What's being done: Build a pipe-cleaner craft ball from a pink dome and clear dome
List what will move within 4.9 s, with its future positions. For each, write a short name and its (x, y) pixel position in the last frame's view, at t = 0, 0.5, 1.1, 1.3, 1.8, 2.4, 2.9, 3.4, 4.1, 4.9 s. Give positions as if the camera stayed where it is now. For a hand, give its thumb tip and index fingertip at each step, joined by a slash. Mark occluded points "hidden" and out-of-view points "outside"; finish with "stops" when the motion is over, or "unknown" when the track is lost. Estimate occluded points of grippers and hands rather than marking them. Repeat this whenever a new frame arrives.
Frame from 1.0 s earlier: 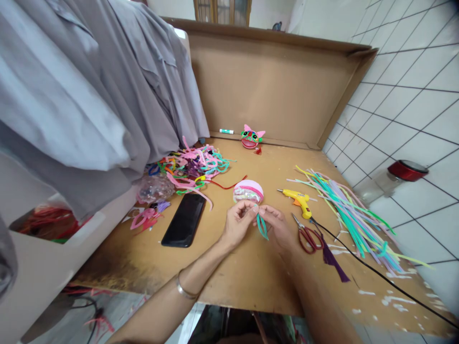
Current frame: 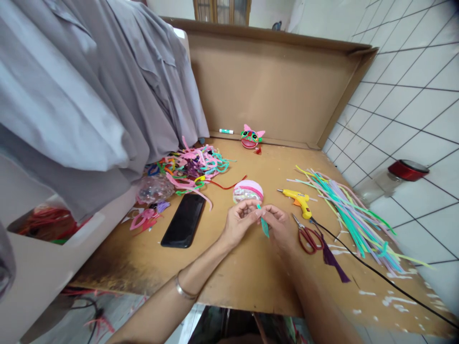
teal pipe cleaner bundle: (264, 224) (263, 223) (262, 225) (261, 230) (247, 206) (241, 196) (247, 194) (245, 194) (244, 197) (248, 197)
left hand: (262, 211)/(261, 207) (260, 209)/(257, 212) (258, 208)/(255, 213) (257, 207)/(254, 213) (240, 192)/(237, 198) (224, 183)/(220, 191) (229, 185)/(226, 191) (227, 183)/(225, 191) (227, 189)/(225, 193) (234, 190)/(230, 196)
right hand: (259, 210)/(260, 216) (258, 211)/(260, 217) (256, 212)/(258, 218) (257, 211)/(256, 218) (251, 216)/(248, 219) (259, 209)/(258, 211) (267, 203)/(265, 207) (264, 204)/(264, 207) (264, 205)/(264, 206) (266, 201)/(266, 202)

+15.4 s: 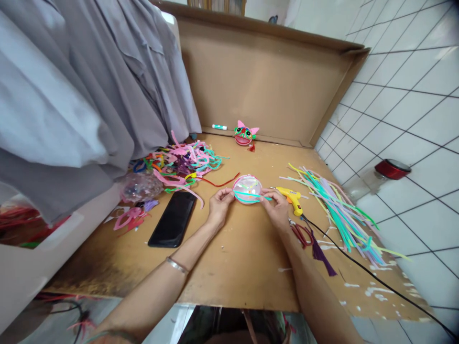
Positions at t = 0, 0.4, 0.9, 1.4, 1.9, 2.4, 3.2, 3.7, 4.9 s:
teal pipe cleaner bundle: (250, 197) (249, 196) (248, 197) (247, 196) (247, 195) (246, 194) (242, 192) (244, 194) (244, 195)
left hand: (236, 192)/(232, 192) (237, 193)/(231, 191) (237, 194)/(232, 191) (237, 194)/(231, 191) (234, 191)/(230, 192) (233, 189)/(231, 192) (224, 186)/(229, 188) (227, 186)/(228, 193) (230, 188)/(229, 191)

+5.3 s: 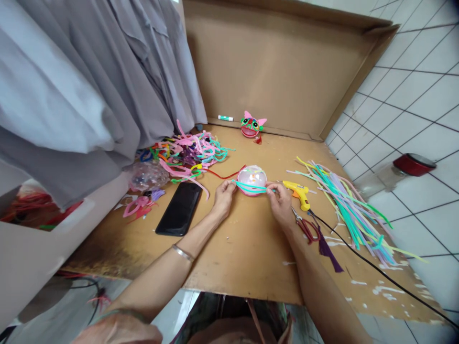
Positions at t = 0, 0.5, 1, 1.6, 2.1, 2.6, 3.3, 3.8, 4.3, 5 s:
left hand: (237, 183)/(234, 188) (238, 184)/(235, 190) (240, 184)/(237, 188) (242, 183)/(236, 185) (242, 185)/(236, 183) (238, 182)/(239, 183) (251, 186)/(236, 183) (251, 186)/(236, 181) (250, 186)/(235, 182) (247, 183)/(239, 185)
right hand: (269, 189)/(267, 191) (269, 188)/(268, 191) (268, 189)/(267, 188) (269, 190)/(268, 191) (268, 190)/(268, 191) (269, 190)/(268, 192) (262, 194)/(258, 195) (261, 194)/(257, 193) (265, 192)/(260, 193) (266, 190)/(265, 192)

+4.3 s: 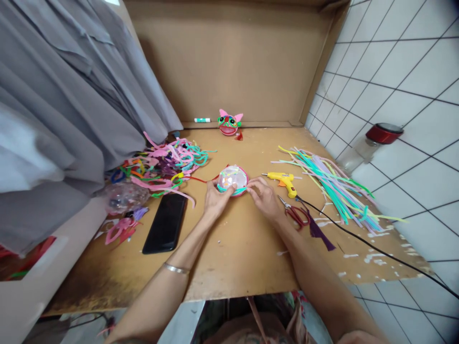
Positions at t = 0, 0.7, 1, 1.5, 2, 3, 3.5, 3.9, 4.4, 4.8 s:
left hand: (234, 185)/(219, 183) (230, 183)/(223, 185) (219, 183)/(223, 188) stops
right hand: (248, 188)/(245, 190) (250, 185)/(250, 187) (251, 186)/(252, 188) (253, 188)/(253, 189) (252, 188)/(253, 189) (252, 187)/(252, 188) (251, 186)/(253, 187) (253, 186)/(256, 185) (253, 185)/(256, 184) (251, 186)/(253, 187)

